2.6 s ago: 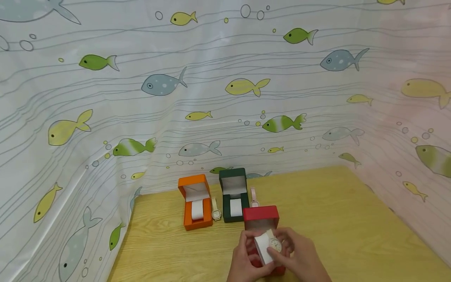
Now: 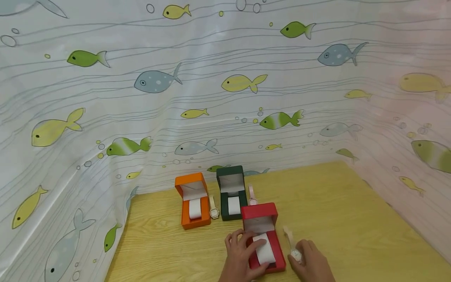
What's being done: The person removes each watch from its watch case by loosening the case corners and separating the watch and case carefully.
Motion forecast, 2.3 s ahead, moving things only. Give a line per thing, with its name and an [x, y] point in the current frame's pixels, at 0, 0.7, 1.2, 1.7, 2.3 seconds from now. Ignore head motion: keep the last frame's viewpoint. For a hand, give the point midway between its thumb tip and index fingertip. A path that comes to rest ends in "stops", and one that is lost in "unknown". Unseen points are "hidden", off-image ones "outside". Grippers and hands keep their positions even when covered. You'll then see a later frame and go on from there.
red watch box: [263, 236] [260, 235] [273, 223] [277, 199] hidden
cream strap wristwatch: [295, 253] [297, 250] [298, 236] [300, 203] hidden
white watch cushion: [264, 249] [264, 249] [277, 237] [280, 210] hidden
left hand: [265, 253] [266, 256] [275, 245] [277, 217] unknown
right hand: [289, 256] [291, 251] [292, 236] [297, 202] unknown

